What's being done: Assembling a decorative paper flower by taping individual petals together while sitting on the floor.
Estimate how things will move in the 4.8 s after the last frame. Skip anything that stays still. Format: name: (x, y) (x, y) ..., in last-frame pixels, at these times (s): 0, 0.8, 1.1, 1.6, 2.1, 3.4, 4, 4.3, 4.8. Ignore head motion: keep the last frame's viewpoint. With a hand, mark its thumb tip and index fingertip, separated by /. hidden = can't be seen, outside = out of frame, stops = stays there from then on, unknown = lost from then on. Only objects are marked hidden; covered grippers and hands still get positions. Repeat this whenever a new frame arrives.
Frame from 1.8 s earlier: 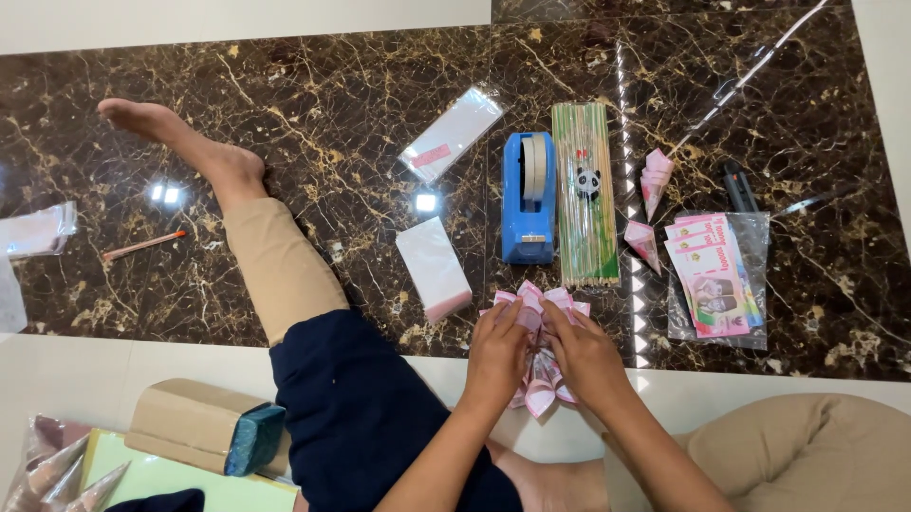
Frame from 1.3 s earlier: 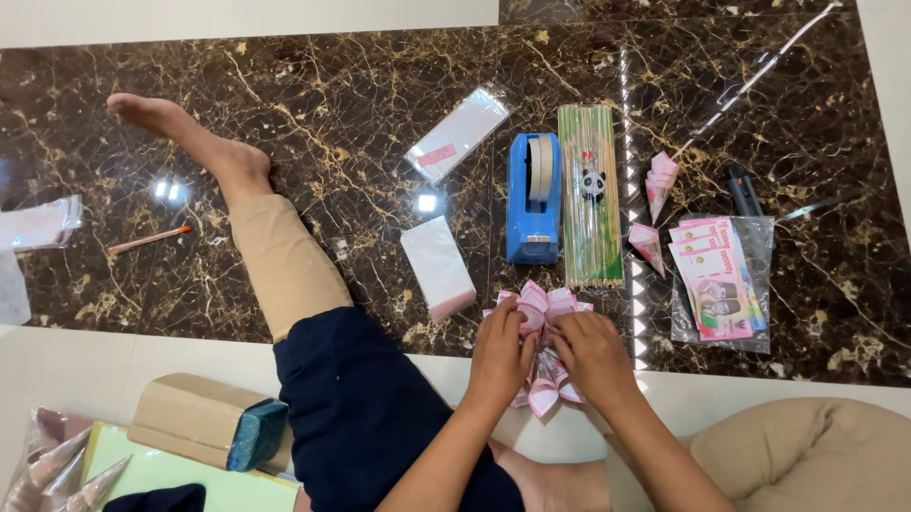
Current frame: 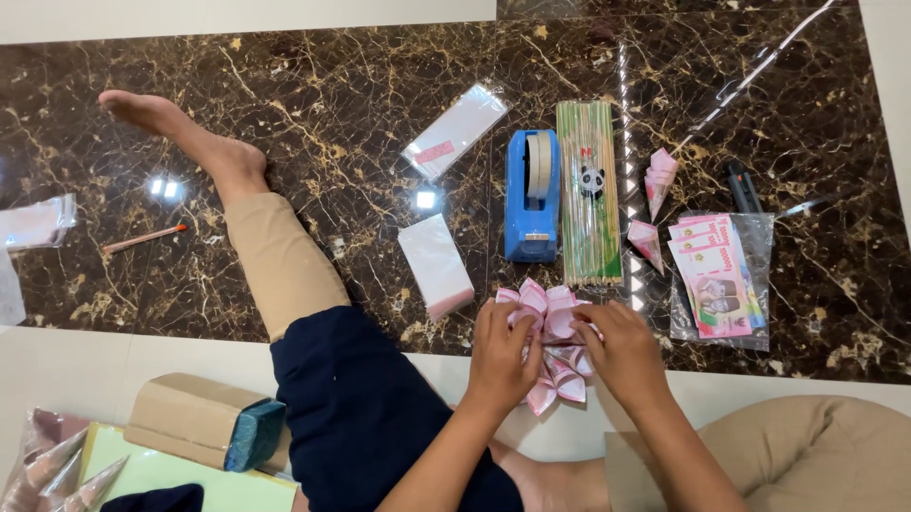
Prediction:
cluster of pink paper cone petals: (555, 330) (543, 332) (531, 329) (540, 329) (535, 335) (501, 293) stops
left hand: (537, 332)/(535, 318) (517, 340)/(537, 314) (521, 337)/(537, 312) (520, 335)/(530, 315) (518, 343)/(524, 324) (493, 313)/(501, 299) stops
right hand: (580, 329)/(576, 311) (600, 318)/(596, 306) (583, 334)/(582, 317) (579, 337)/(578, 317) (569, 346)/(564, 326) (566, 244)/(569, 239) (567, 257)/(572, 259) (552, 290)/(553, 279) (535, 297)/(542, 286)

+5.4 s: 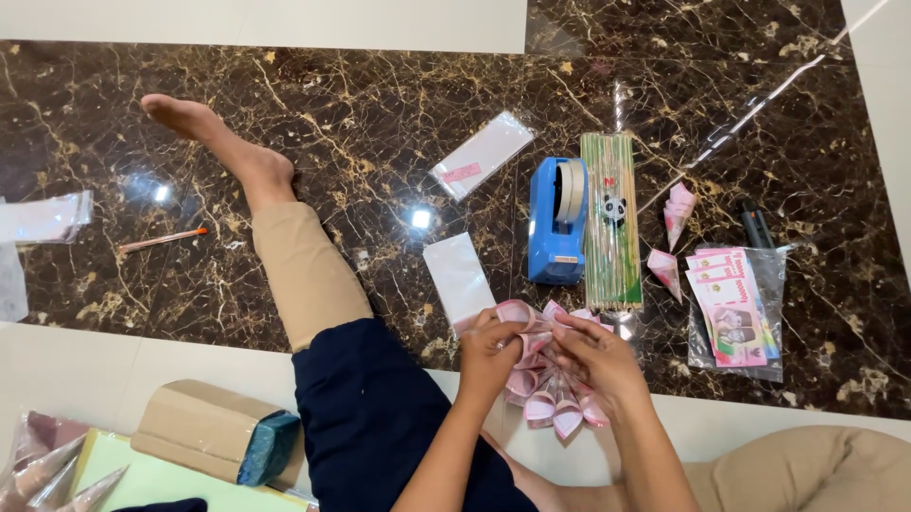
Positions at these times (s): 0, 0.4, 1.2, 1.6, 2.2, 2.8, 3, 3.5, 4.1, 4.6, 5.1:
cluster of pink paper cone petals: (527, 324) (529, 326) (529, 337) (535, 333) (533, 338) (532, 332) (518, 338) (512, 325) (508, 322) (504, 319) (512, 319)
left hand: (517, 343)/(527, 333) (525, 336)/(527, 329) (526, 347)/(523, 334) (528, 350)/(529, 336) (518, 356)/(536, 336) (504, 329)/(514, 329) (508, 341)/(507, 311) (515, 330)/(517, 317) (507, 327)/(512, 325) (504, 325)/(509, 318) (503, 326)/(501, 334)
right hand: (557, 335)/(562, 318) (550, 344)/(563, 304) (556, 352)/(556, 333) (567, 345)/(569, 334) (567, 358)/(561, 351) (577, 344)/(572, 329) (575, 354)/(564, 337) (584, 277)/(601, 255) (585, 255)/(587, 253) (569, 272)/(571, 279) (572, 297)/(566, 290)

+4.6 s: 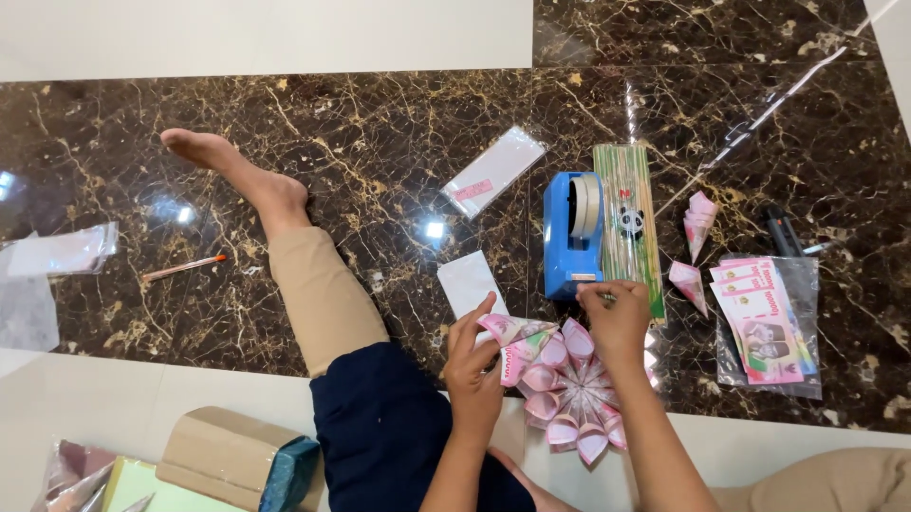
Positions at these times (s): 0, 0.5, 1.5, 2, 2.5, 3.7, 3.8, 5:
cluster of pink paper cone petals: (517, 344) (525, 342) (543, 351) (521, 344) (538, 350) (583, 367) (582, 364) hidden
pink paper cone petal: (688, 283) (688, 283) (688, 283) (688, 283) (688, 283) hidden hidden (639, 393)
stack of nested pink paper cones: (697, 223) (697, 223) (697, 223) (697, 223) (697, 223) (692, 224) (691, 224) (686, 247)
left hand: (517, 350)/(522, 343) (516, 351)/(514, 359) (533, 361)/(538, 352) (522, 347)/(525, 324) (536, 357)/(537, 331) (588, 389)/(578, 362) (586, 386)/(579, 360) (595, 395)/(586, 399)
right hand: (582, 290)/(584, 297) (587, 317)/(580, 310) (562, 341)/(562, 316) (554, 352)/(555, 322) (568, 367)/(562, 323) (698, 247)/(703, 227) (678, 244)/(705, 230) (629, 424)/(628, 351)

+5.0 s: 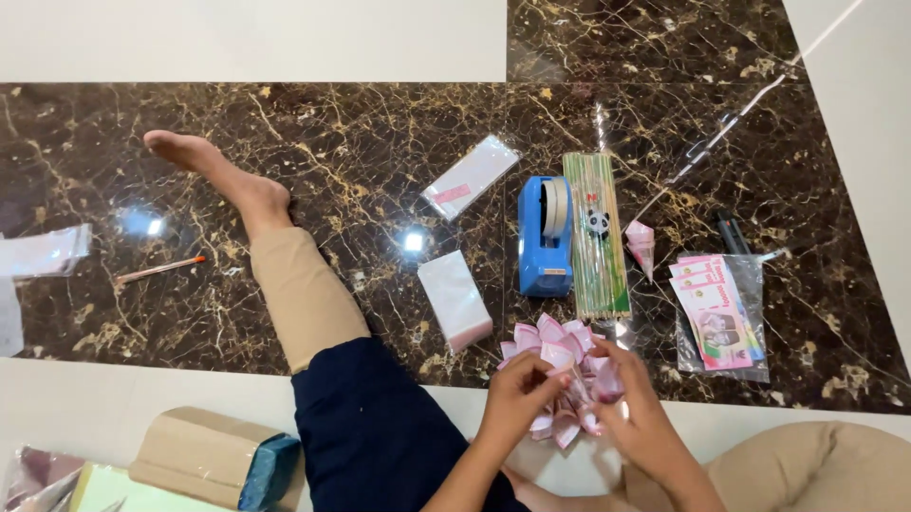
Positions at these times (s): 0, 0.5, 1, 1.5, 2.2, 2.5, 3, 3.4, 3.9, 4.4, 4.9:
pink paper cone petal: (604, 378) (597, 363) (587, 351) (582, 349) (566, 378) (561, 382) (512, 335) (492, 320) stops
left hand: (564, 382)/(556, 386) (562, 380)/(562, 371) (560, 378)/(555, 373) (558, 370)/(550, 370) (538, 384)/(552, 364) (535, 392)/(549, 374) (494, 355)/(503, 340) (482, 340)/(485, 325) (478, 340)/(482, 326) (477, 338)/(481, 327) (480, 333)/(482, 316)
right hand: (596, 408)/(594, 341) (595, 385)/(612, 337) (588, 390)/(605, 355) (587, 394)/(596, 349) (586, 410)/(578, 372) (586, 414)/(576, 379) (587, 291)/(592, 274) (557, 267)/(563, 265) (556, 288)/(560, 289) (560, 287)/(566, 290) (532, 317)/(529, 308)

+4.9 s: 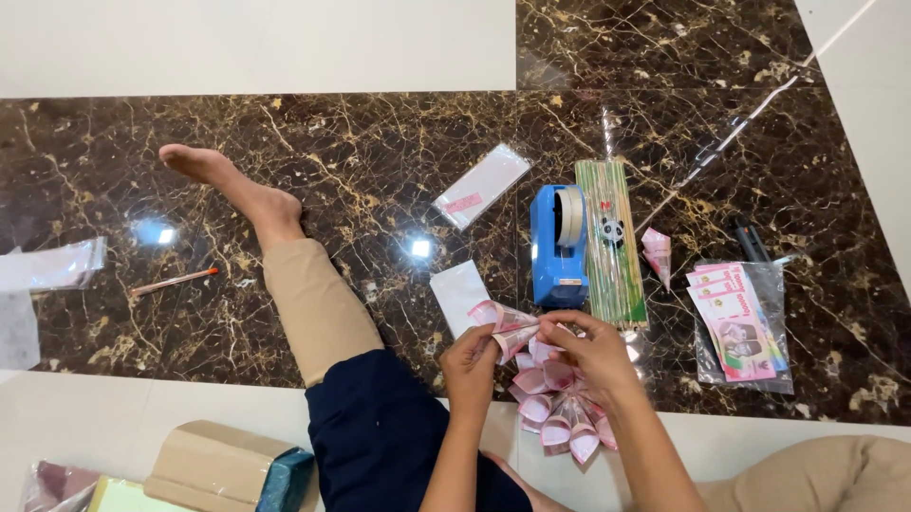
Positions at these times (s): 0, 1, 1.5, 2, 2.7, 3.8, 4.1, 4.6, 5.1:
pink paper cone petal: (505, 327) (509, 331) (508, 335) (509, 334) (520, 340) (549, 336) (540, 339) (529, 340) (517, 335)
left hand: (494, 344)/(495, 327) (496, 346)/(501, 330) (505, 342)/(502, 334) (502, 336)/(506, 332) (511, 342)/(511, 336) (531, 351)/(528, 333) (536, 361)/(530, 339) (524, 347)/(523, 339) (510, 339)/(510, 332)
right hand: (546, 328)/(543, 318) (545, 331)/(551, 297) (531, 345)/(540, 311) (534, 343)/(530, 318) (549, 350)/(544, 336) (581, 338)/(584, 328) (570, 344)/(574, 334) (558, 343)/(566, 328) (578, 272)/(584, 271)

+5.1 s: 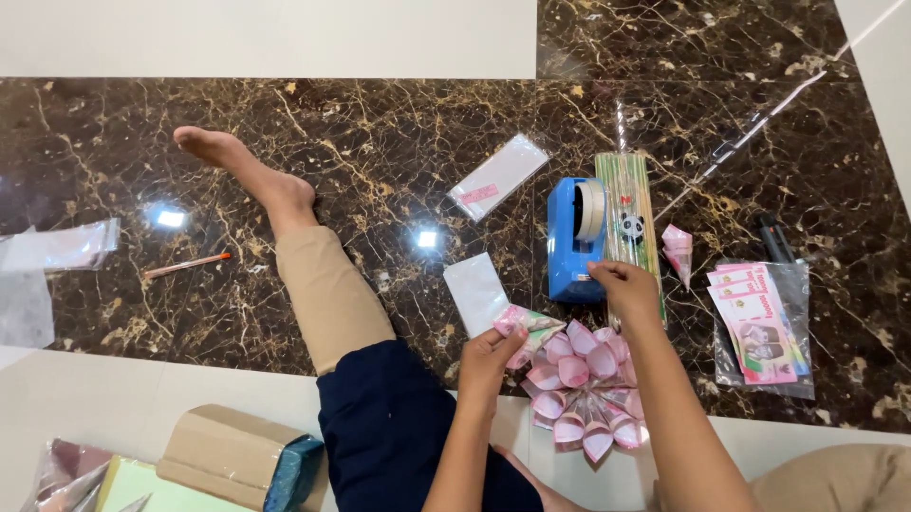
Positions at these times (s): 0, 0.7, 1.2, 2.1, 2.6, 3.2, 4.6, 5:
pink paper cone petal: (527, 331) (520, 329) (518, 327) (517, 325) (519, 322) (521, 321) (535, 347) (550, 358)
left hand: (519, 335)/(519, 328) (512, 331)/(513, 326) (510, 330)/(511, 325) (512, 327)/(512, 323) (517, 329)/(516, 322) (518, 329)/(516, 319) (525, 347)/(531, 342) (541, 363)/(546, 360)
right hand: (589, 270)/(595, 268) (591, 291)/(589, 291) (586, 288)/(594, 288) (559, 323)/(562, 312) (547, 323)/(551, 314) (552, 325)/(555, 305) (577, 359)/(563, 329) (579, 384)/(569, 348)

